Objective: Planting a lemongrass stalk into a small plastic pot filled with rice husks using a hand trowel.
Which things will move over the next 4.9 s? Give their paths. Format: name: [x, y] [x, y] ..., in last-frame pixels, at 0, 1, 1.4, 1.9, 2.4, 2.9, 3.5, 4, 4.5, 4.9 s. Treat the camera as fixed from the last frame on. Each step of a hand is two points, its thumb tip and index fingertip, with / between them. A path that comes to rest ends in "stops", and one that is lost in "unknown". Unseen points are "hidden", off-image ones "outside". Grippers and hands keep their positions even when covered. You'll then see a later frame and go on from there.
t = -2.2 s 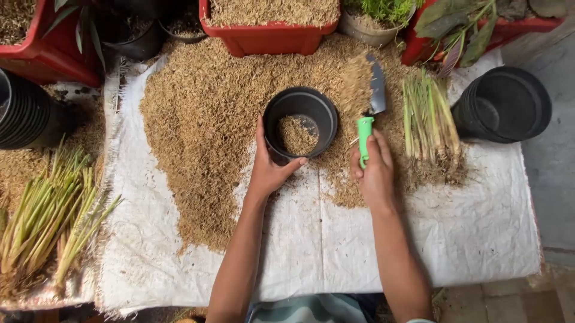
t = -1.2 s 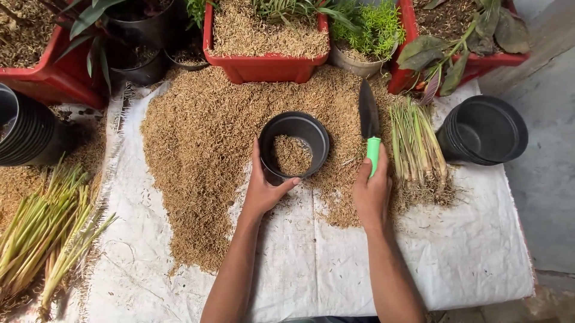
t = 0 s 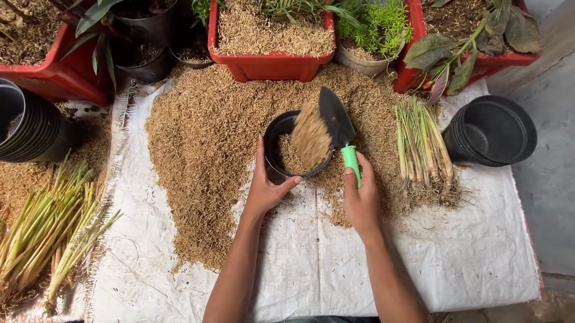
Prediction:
hand trowel with green handle: [344, 139] [387, 134] [372, 140] [352, 134] [345, 139] [380, 133] [373, 141] [363, 132] [343, 142] [365, 137]
right hand: [350, 172]/[354, 156] [382, 163]/[395, 149] [371, 161]/[369, 154] [356, 170]/[353, 153] [350, 168]/[353, 153] [380, 166]/[391, 151] [371, 161]/[367, 155] [367, 164]/[362, 150] [350, 169]/[354, 155] [366, 168]/[378, 153]

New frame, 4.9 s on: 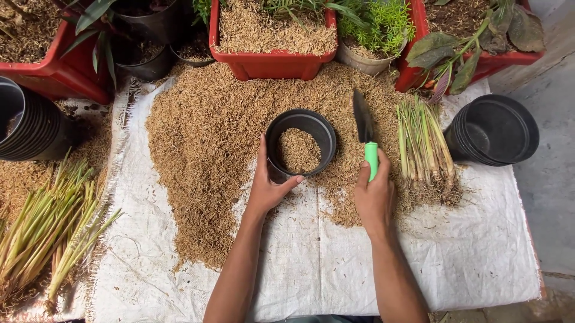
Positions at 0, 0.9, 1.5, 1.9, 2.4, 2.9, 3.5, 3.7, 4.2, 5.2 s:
hand trowel with green handle: [367, 136] [377, 136] [358, 134] [352, 141] [383, 142] [374, 139] [354, 132] [368, 136] [322, 107] [299, 122]
right hand: [369, 168]/[380, 152] [382, 158]/[373, 155] [355, 171]/[362, 153] [356, 167]/[362, 152] [378, 166]/[387, 158] [379, 158]/[371, 154] [351, 169]/[343, 157] [350, 165]/[343, 153] [312, 118]/[305, 120] [303, 122]/[299, 131]

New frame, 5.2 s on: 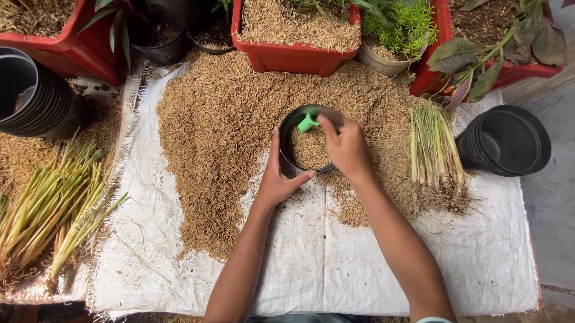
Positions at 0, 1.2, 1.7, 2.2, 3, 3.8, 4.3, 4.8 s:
hand trowel with green handle: [317, 118] [339, 142] [313, 142] [329, 115] [323, 150] [311, 111] [344, 127] [317, 143]
right hand: [322, 119]/[316, 127] [345, 142]/[336, 144] [315, 140]/[304, 138] [331, 111]/[325, 112] [325, 148]/[321, 159] [318, 109]/[314, 112] [345, 125]/[350, 145] [321, 140]/[317, 142]

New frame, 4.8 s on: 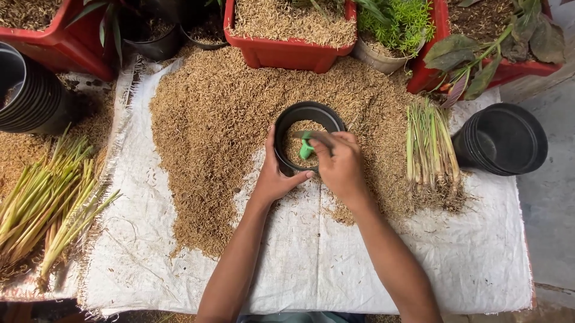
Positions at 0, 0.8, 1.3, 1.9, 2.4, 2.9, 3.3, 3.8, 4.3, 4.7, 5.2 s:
hand trowel with green handle: [311, 142] [316, 124] [315, 152] [330, 120] [309, 111] [300, 146] [328, 134] [318, 109] [294, 126] [314, 142] [328, 124]
left hand: [315, 175]/[272, 122] [312, 177]/[270, 125] [314, 175]/[271, 123] [313, 175]/[271, 125] [315, 173]/[272, 121] [315, 174]/[271, 123] [314, 173]/[270, 123] [315, 170]/[272, 121] [322, 167]/[274, 116] [314, 171]/[269, 123] [315, 172]/[270, 123]
right hand: [315, 139]/[311, 141] [321, 122]/[323, 133] [317, 149]/[312, 149] [334, 118]/[332, 123] [313, 112]/[316, 131] [302, 140]/[297, 146] [332, 131]/[328, 132] [317, 109]/[318, 119] [291, 121]/[299, 138] [321, 142]/[320, 155] [327, 124]/[332, 142]

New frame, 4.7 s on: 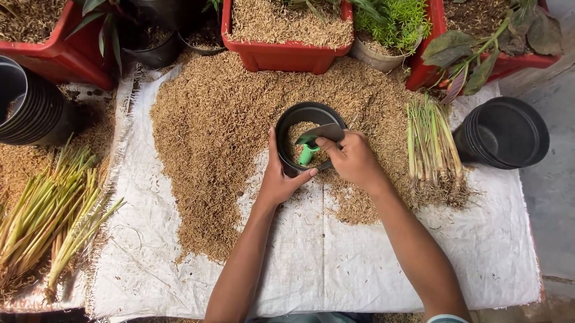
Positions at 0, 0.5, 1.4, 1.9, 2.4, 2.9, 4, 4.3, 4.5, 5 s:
hand trowel with green handle: [315, 142] [329, 123] [311, 124] [314, 126] [311, 127] [317, 128] [315, 129] [320, 131] [316, 130] [312, 128]
right hand: [322, 142]/[322, 155] [328, 123]/[333, 141] [310, 130]/[316, 144] [310, 127]/[316, 146] [306, 129]/[308, 143] [312, 130]/[322, 147] [311, 136]/[321, 151] [315, 137]/[326, 156] [309, 133]/[319, 154] [306, 134]/[310, 142]

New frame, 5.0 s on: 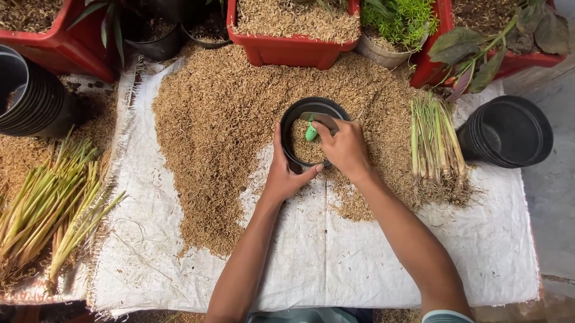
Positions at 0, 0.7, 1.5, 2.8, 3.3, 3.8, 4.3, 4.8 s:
hand trowel with green handle: [316, 124] [326, 125] [389, 117] [386, 116] [378, 129] [379, 137] stops
lemongrass stalk: hidden hidden hidden hidden hidden [450, 135] [453, 141] [466, 147]
right hand: [311, 129]/[315, 137] [319, 128]/[334, 153] [381, 112]/[378, 109] [386, 104]/[383, 94] [364, 123]/[377, 107] [443, 156]/[452, 152] [455, 169]/[462, 166] [472, 175]/[479, 158]

